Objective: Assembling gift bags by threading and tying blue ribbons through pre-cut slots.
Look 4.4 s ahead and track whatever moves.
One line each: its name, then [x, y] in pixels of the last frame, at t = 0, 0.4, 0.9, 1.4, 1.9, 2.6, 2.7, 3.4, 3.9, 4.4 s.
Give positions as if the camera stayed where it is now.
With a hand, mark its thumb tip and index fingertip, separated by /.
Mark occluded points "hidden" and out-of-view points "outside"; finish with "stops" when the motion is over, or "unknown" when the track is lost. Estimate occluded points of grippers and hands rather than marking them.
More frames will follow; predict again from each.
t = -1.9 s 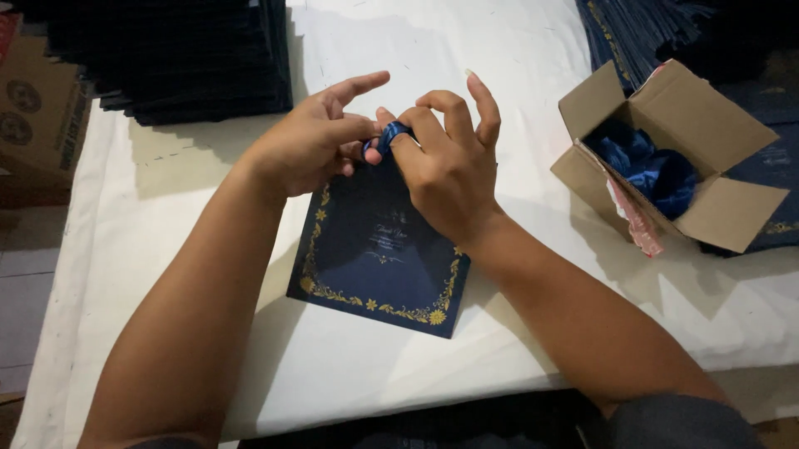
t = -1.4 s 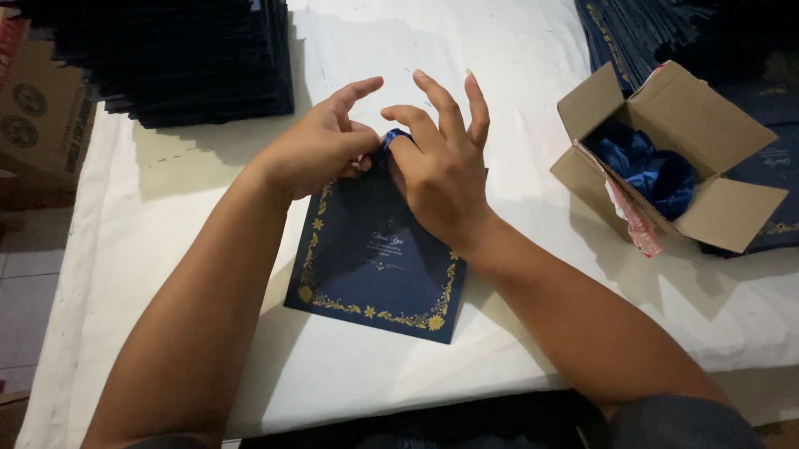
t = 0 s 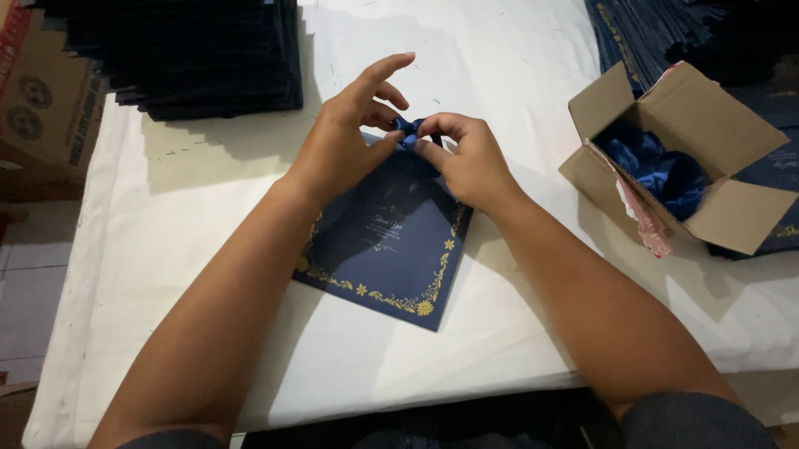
navy gift bag with gold floral border: [386, 232] [389, 231] [392, 229] [391, 231] [389, 233] [389, 236] [390, 236] [389, 240] [395, 240] [399, 242]
left hand: [392, 137]/[410, 60] [399, 143]/[420, 67] [408, 132]/[397, 32] [400, 126]/[394, 91] [404, 133]/[406, 132] [402, 133]/[405, 139] [400, 131]/[404, 138] [399, 121]/[404, 127] [395, 112]/[403, 116] [400, 115]/[405, 117]
right hand: [417, 140]/[417, 141] [415, 140]/[426, 151] [421, 134]/[415, 121] [422, 140]/[413, 135] [416, 133]/[415, 127] [412, 137]/[416, 131] [412, 136]/[418, 131] [417, 134]/[412, 124] [418, 118]/[413, 124] [422, 123]/[415, 129]

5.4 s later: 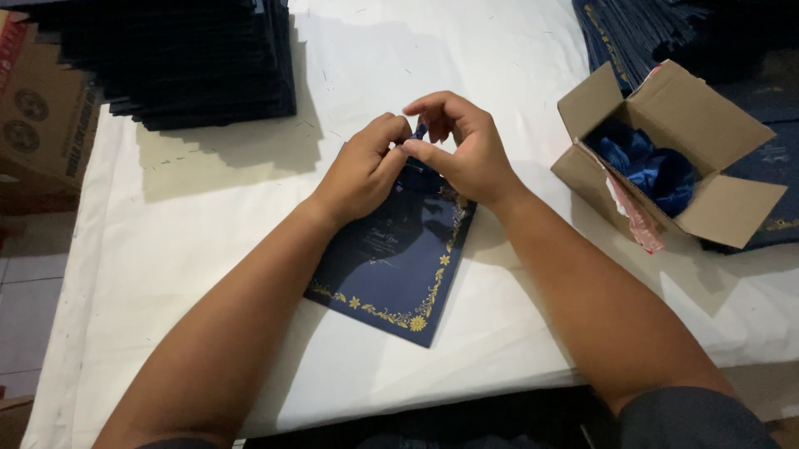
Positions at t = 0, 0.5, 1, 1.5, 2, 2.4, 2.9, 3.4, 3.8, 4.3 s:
right hand: [407, 140]/[410, 112] [416, 148]/[413, 142] [425, 140]/[421, 131] [427, 138]/[427, 130] [432, 117]/[428, 126] [433, 115]/[431, 127] [423, 145]/[421, 137] [425, 138]/[426, 124] [433, 118]/[428, 125] [447, 101]/[444, 110]

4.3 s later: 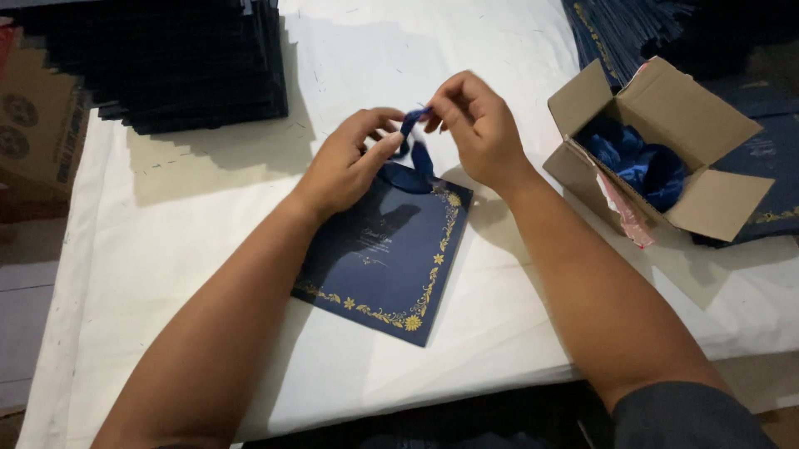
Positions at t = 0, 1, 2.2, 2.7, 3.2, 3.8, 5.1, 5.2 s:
navy gift bag with gold floral border: [380, 248] [448, 327] [437, 361] [464, 343] [480, 358] [467, 345] [445, 280] [435, 252]
blue satin ribbon: [416, 150] [504, 313] [432, 422] [455, 364] [435, 398] [448, 411] [392, 356] [389, 298]
left hand: [396, 138]/[402, 135] [369, 387]/[395, 369] outside/[346, 432] outside/[400, 380] outside/[364, 429] outside/[417, 383] [381, 369]/[433, 294] [370, 318]/[407, 246]
right hand: [438, 99]/[436, 108] [501, 276]/[557, 235] [480, 424]/[458, 396] outside/[545, 398] [546, 419]/[565, 398] outside/[527, 400] outside/[568, 373] outside/[742, 357]

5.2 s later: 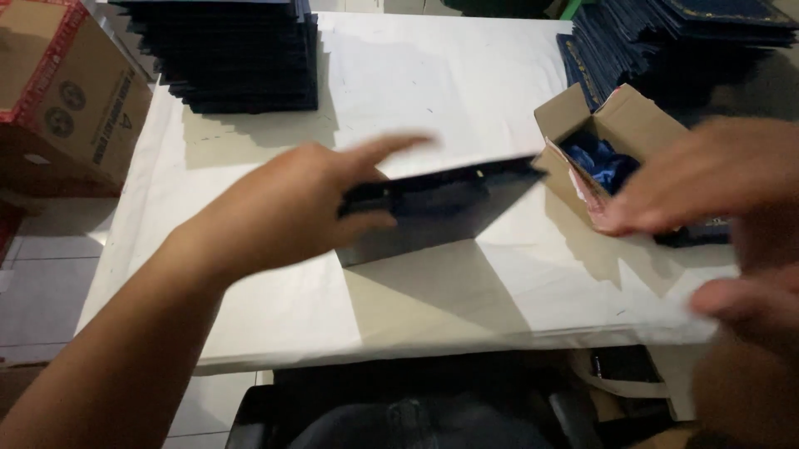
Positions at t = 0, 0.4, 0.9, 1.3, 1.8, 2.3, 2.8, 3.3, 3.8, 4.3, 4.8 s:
navy gift bag with gold floral border: [434, 210] [495, 144] [411, 213] [404, 222] stops
blue satin ribbon: [402, 198] [403, 78] hidden hidden hidden hidden hidden hidden hidden hidden hidden
blue satin ribbon: hidden hidden hidden hidden [633, 166] [543, 124] [423, 67] [469, 121] [514, 129] [519, 147] [507, 139]
left hand: [385, 225]/[415, 179] [386, 140]/[388, 105] [393, 138]/[390, 100] [432, 216]/[435, 162] [430, 217]/[433, 162] [419, 207]/[415, 142] [360, 128]/[367, 151] [400, 189]/[399, 193] [406, 185]/[404, 194] [417, 189]/[408, 200] [409, 164]/[403, 145]
right hand: [680, 295]/[620, 218] [571, 233]/[550, 154] [404, 328]/[407, 233] [645, 153]/[638, 145] [664, 152]/[655, 148] [521, 38]/[526, 58] [467, 36]/[457, 38] [400, 166]/[386, 135] [431, 169]/[435, 152] [416, 184]/[403, 157] [419, 169]/[416, 164]

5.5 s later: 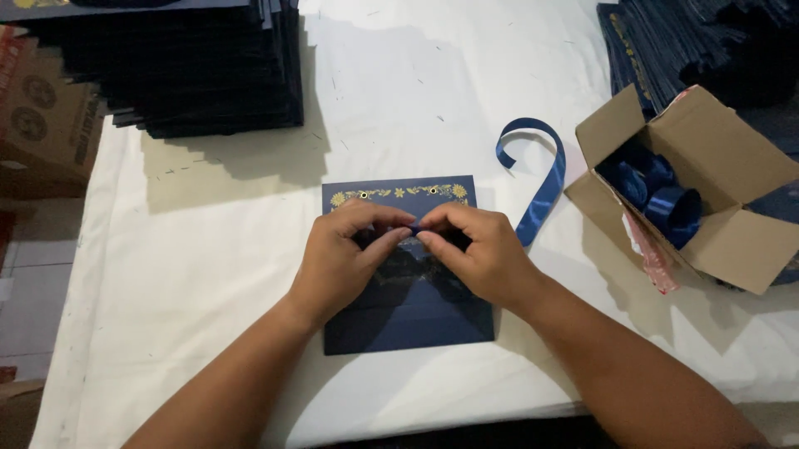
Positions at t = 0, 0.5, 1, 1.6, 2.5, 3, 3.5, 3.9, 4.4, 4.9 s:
navy gift bag with gold floral border: [406, 266] [406, 266] [406, 266] [406, 266] [406, 266] [400, 270] [412, 313] [415, 340] stops
blue satin ribbon: [543, 206] [540, 205] [537, 206] [538, 204] [541, 202] [550, 169] [541, 194] stops
left hand: [405, 232]/[412, 218] [402, 236]/[409, 226] [397, 247]/[407, 239] [402, 242]/[408, 228] [405, 236]/[410, 246] [409, 214]/[407, 181] [406, 226]/[402, 217] [386, 242]/[412, 252] [410, 253]/[419, 251] [411, 256]/[418, 245]
right hand: [421, 229]/[417, 232] [422, 233]/[417, 231] [422, 238]/[420, 242] [423, 222]/[419, 235] [416, 240]/[417, 238] [459, 194]/[459, 195] [420, 230]/[426, 236] [418, 242]/[428, 247] [419, 248]/[432, 254] [416, 259]/[425, 252]

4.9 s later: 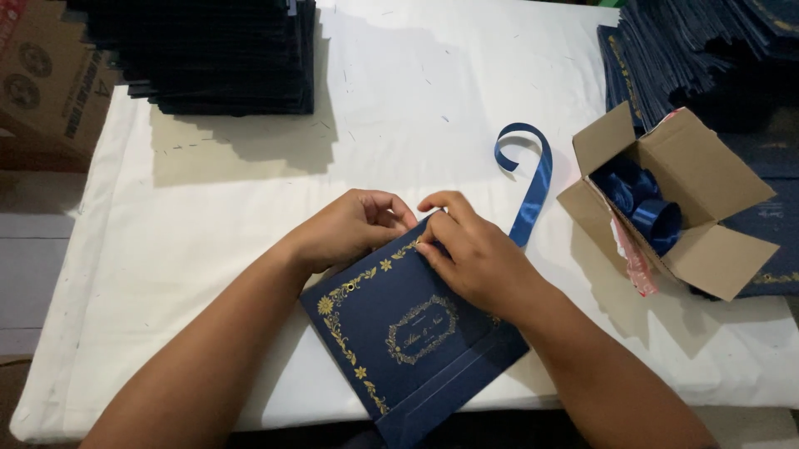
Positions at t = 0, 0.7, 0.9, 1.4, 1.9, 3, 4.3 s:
blue satin ribbon: [534, 197] [471, 234] [452, 230] [403, 201] [270, 148] [402, 226] [427, 205]
left hand: [413, 246]/[420, 236] [394, 204]/[398, 193] [413, 226]/[417, 207] [392, 174]/[411, 192] [188, 99]/[261, 90] [432, 223]/[424, 215] [416, 213]/[423, 203]
right hand: [418, 248]/[427, 242] [451, 260]/[438, 189] [470, 225]/[458, 212] [423, 233]/[425, 234] [445, 204]/[422, 183] [410, 229]/[405, 183] [434, 205]/[426, 207]

